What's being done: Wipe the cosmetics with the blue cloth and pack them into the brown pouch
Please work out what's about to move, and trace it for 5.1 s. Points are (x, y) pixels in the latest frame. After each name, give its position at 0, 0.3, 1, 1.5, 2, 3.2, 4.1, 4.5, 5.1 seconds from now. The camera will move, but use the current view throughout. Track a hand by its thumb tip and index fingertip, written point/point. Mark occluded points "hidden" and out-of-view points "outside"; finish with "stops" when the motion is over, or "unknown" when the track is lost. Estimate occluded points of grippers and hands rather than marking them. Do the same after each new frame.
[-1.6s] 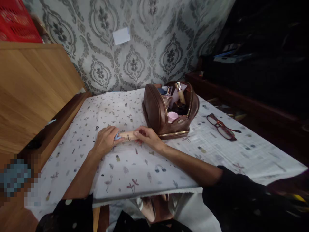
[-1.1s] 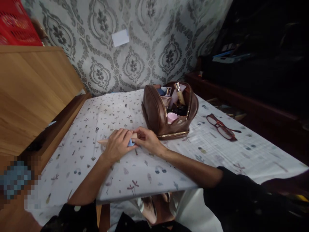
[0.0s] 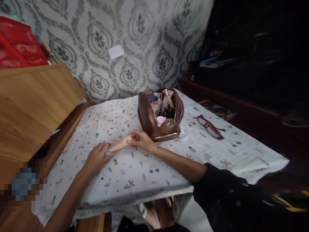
beige cosmetic tube: (117, 146) (121, 143) (121, 148) (115, 149) (123, 145) (114, 150) (113, 147) (116, 145) (110, 147)
blue cloth: (107, 153) (116, 148) (116, 152) (107, 155) (119, 149) (105, 157) (100, 150) (95, 149) (124, 135)
left hand: (113, 153)/(111, 147) (121, 148)/(118, 142) (122, 151)/(121, 147) (113, 153)/(109, 151) (126, 148)/(122, 135) (113, 154)/(111, 147) (106, 151)/(103, 149) (96, 149)/(97, 148) (140, 148)/(139, 134)
right hand: (125, 142)/(128, 137) (125, 142)/(129, 138) (124, 151)/(127, 144) (126, 149)/(126, 141) (124, 147)/(127, 142) (124, 148)/(124, 142) (124, 142)/(130, 142) (127, 134)/(128, 135) (126, 142)/(130, 138)

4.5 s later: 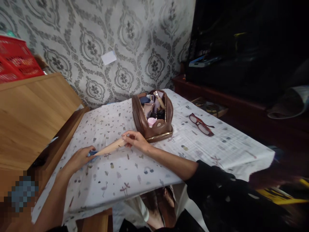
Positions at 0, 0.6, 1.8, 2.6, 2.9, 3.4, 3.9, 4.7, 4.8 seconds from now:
beige cosmetic tube: (111, 148) (104, 150) (111, 147) (112, 135) (112, 133) (126, 109) (152, 97) (147, 100) (146, 101)
blue cloth: (92, 153) (118, 138) (104, 149) (117, 151) (111, 145) (119, 119) (126, 131) (124, 139) (124, 138)
left hand: (93, 154)/(94, 153) (135, 150)/(132, 136) (109, 151)/(106, 140) (116, 142)/(116, 140) (112, 134)/(111, 136) (116, 107)/(118, 113) (124, 124)/(125, 124) (124, 132)/(125, 133) (124, 132)/(126, 133)
right hand: (121, 137)/(122, 137) (121, 145)/(125, 141) (121, 146)/(123, 142) (121, 139)/(125, 135) (121, 141)/(124, 135) (136, 127)/(141, 121) (160, 102)/(167, 106) (156, 109)/(156, 104) (155, 111)/(154, 106)

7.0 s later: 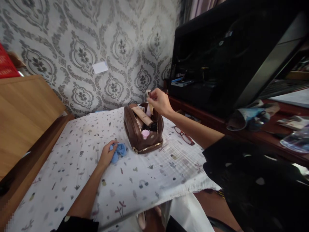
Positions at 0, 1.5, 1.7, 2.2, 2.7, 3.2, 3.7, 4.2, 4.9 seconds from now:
blue cloth: (118, 151) (110, 149) stops
left hand: (118, 144)/(119, 145) (132, 118)/(129, 111) (135, 122)/(133, 112) (146, 127)/(140, 116) (155, 136)/(146, 119) (152, 135)/(141, 117) (147, 136)/(132, 118) (129, 100)/(132, 107) (129, 97)/(129, 99)
right hand: (147, 99)/(148, 98) (146, 105)/(142, 104) (143, 106)/(141, 103) (144, 105)/(142, 103) (145, 104)/(142, 104) (140, 119)/(146, 110) (135, 120)/(140, 114) stops

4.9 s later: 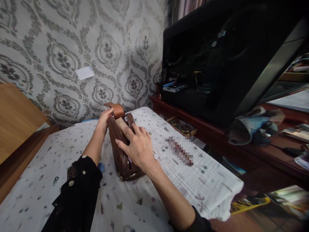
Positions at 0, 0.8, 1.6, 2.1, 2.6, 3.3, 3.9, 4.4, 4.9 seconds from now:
right hand: (117, 140)/(125, 129) (123, 138)/(132, 119) (131, 139)/(129, 123) (139, 134)/(133, 124) (132, 140)/(129, 127) (128, 139)/(131, 127) (129, 143)/(130, 131) (131, 145)/(131, 132) (132, 145)/(132, 133)

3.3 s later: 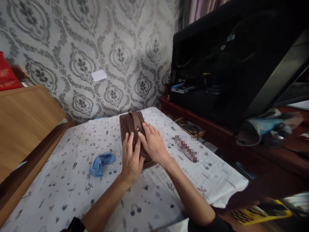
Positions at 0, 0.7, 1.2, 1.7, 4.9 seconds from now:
left hand: (143, 152)/(140, 137) (118, 117)/(120, 119) (129, 111)/(123, 116) (127, 109)/(126, 109) unknown
right hand: (137, 133)/(140, 124) (138, 137)/(139, 126) stops

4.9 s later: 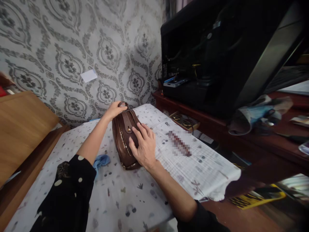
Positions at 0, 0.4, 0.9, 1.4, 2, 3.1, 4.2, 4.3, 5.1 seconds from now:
right hand: (131, 137)/(132, 128) (131, 137)/(131, 128) (131, 137)/(132, 128) (131, 137)/(133, 129) (132, 137)/(132, 129) (131, 137)/(132, 129) (130, 136)/(132, 127) (131, 136)/(133, 127) (133, 144)/(139, 131)

